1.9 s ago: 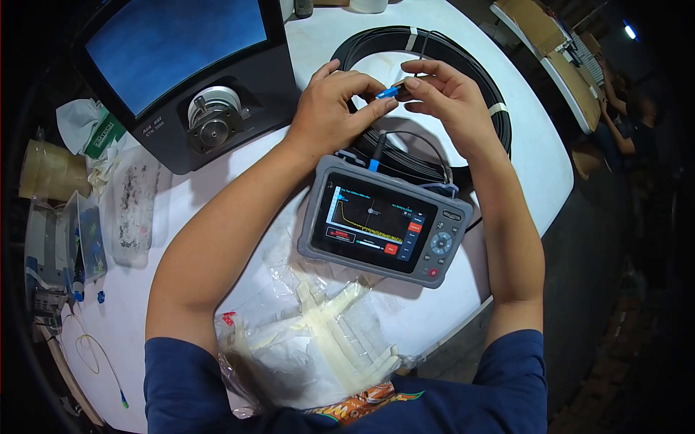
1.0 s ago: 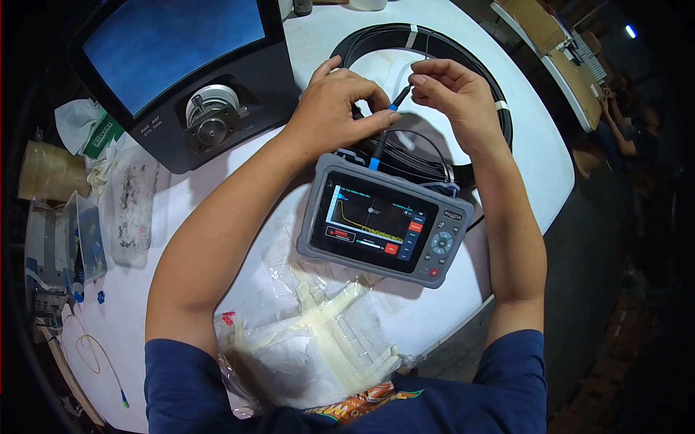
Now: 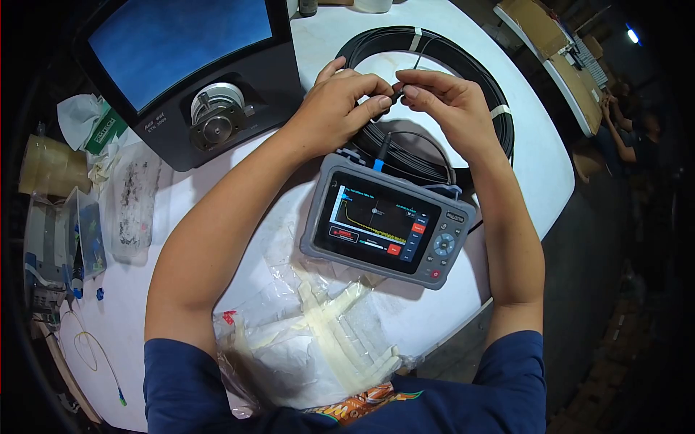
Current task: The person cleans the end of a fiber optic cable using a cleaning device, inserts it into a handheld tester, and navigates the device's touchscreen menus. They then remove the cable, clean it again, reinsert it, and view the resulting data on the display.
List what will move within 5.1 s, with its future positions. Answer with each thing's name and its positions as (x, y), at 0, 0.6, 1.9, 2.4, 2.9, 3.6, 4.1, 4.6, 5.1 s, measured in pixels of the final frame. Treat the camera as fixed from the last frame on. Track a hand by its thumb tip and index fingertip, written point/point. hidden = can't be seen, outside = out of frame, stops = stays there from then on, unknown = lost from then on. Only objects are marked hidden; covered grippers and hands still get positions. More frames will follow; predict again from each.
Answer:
black fiber optic cable with blue connector: (393, 100) (394, 100) (388, 96) (373, 79) (382, 81) (381, 81) (383, 82) (387, 84) (395, 86)
left hand: (387, 104)/(387, 98) (387, 105)/(387, 100) (390, 108)/(388, 90) (387, 88)/(380, 84) (382, 70)/(372, 101) (379, 66)/(381, 99) (389, 88)/(383, 84) (387, 88)/(385, 85) (391, 85)/(383, 90)
right hand: (407, 92)/(398, 76) (408, 95)/(398, 80) (409, 93)/(405, 78) (396, 103)/(394, 87) (406, 93)/(406, 81) stops

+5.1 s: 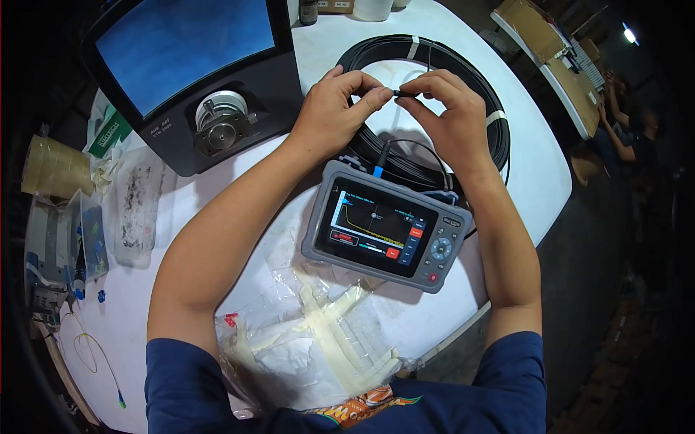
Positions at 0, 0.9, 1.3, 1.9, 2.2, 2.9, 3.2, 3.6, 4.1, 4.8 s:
black fiber optic cable with blue connector: (393, 93) (392, 95) (389, 99) (385, 96) (386, 92) (388, 98) (390, 108) (393, 106) (388, 107) (407, 106)
left hand: (389, 93)/(381, 98) (389, 97)/(379, 103) (389, 92)/(377, 114) (379, 81)/(377, 117) (387, 97)/(380, 91) (388, 110)/(382, 97) (392, 119)/(386, 106) (390, 116)/(385, 104) (390, 116)/(386, 104) (389, 110)/(385, 99)
right hand: (405, 101)/(408, 89) (401, 102)/(403, 91) (396, 107)/(398, 95) (395, 104)/(397, 92) (396, 103)/(396, 90) (399, 104)/(400, 100) (401, 108)/(402, 106) (406, 106)/(402, 104) (396, 108)/(401, 106) (395, 112)/(395, 104)

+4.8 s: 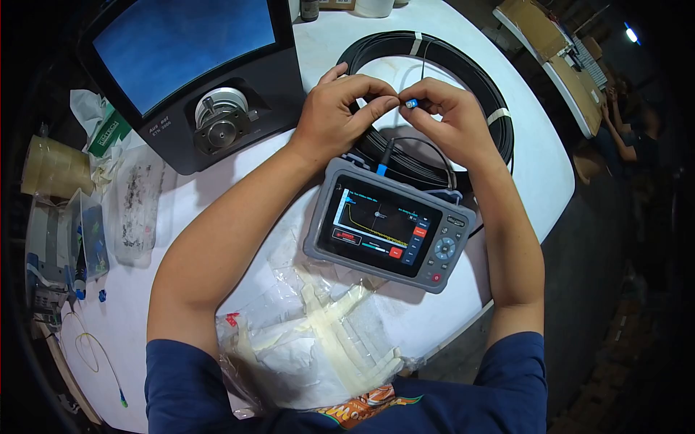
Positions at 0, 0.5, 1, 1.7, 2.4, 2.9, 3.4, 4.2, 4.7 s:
left hand: (393, 108)/(389, 96) (391, 103)/(391, 102) (395, 111)/(393, 108) (397, 115)/(389, 113) stops
right hand: (399, 110)/(398, 101) (400, 109)/(395, 91) (404, 111)/(395, 93) (404, 117)/(392, 96) stops

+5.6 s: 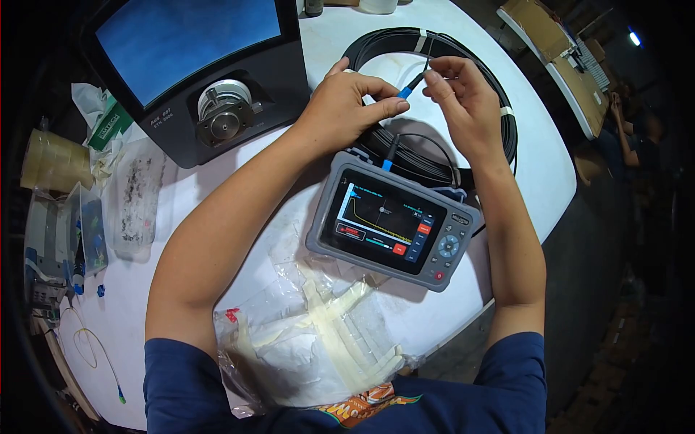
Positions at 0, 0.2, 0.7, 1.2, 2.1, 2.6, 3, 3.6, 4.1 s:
right hand: (426, 80)/(430, 64) (415, 86)/(425, 65) (422, 83)/(420, 72) (424, 84)/(419, 71) (416, 92)/(417, 74) (418, 93)/(416, 75) (407, 105)/(410, 76) (418, 91)/(420, 81) (419, 86)/(413, 72)

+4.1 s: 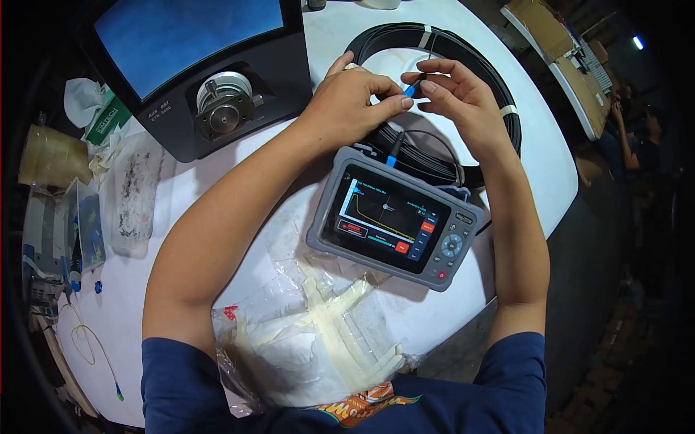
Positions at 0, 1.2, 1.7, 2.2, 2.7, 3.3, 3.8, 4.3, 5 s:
black fiber optic cable with blue connector: (409, 92) (408, 97) (414, 96) (373, 86) (365, 72) stops
gray handheld fiber tester: (395, 220) (395, 220) (395, 220) (395, 220) (395, 220) (395, 220) (401, 223) (403, 222) (410, 224)
left hand: (408, 106)/(394, 106) (413, 114)/(393, 107) (405, 99)/(395, 104) (408, 97)/(391, 106) (399, 82)/(382, 106) (345, 245)/(358, 126) (359, 264)/(385, 179) (358, 269)/(372, 251) (366, 298)/(377, 250)
right hand: (424, 81)/(418, 67) (413, 94)/(410, 82) (420, 88)/(410, 80) (414, 97)/(406, 90) (413, 96)/(410, 89) stops

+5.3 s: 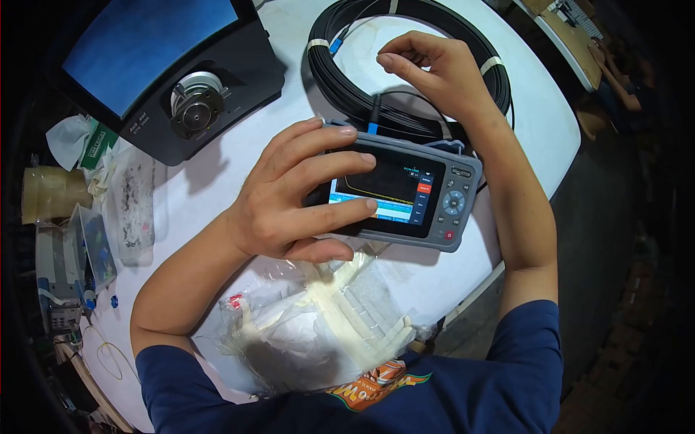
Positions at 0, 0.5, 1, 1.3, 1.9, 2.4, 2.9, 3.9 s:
left hand: (350, 267)/(362, 209) (356, 245)/(376, 166) (354, 236)/(367, 169) (353, 237)/(367, 164) (353, 237)/(366, 158) (359, 239)/(379, 190) (358, 237)/(371, 197) (361, 255)/(374, 205)
right hand: (381, 61)/(382, 57) (387, 58)/(387, 52) (415, 38)/(412, 30) (495, 142)/(499, 121) (451, 197)/(479, 156) (460, 189)/(479, 156) (463, 189)/(479, 155) (466, 189)/(481, 155)

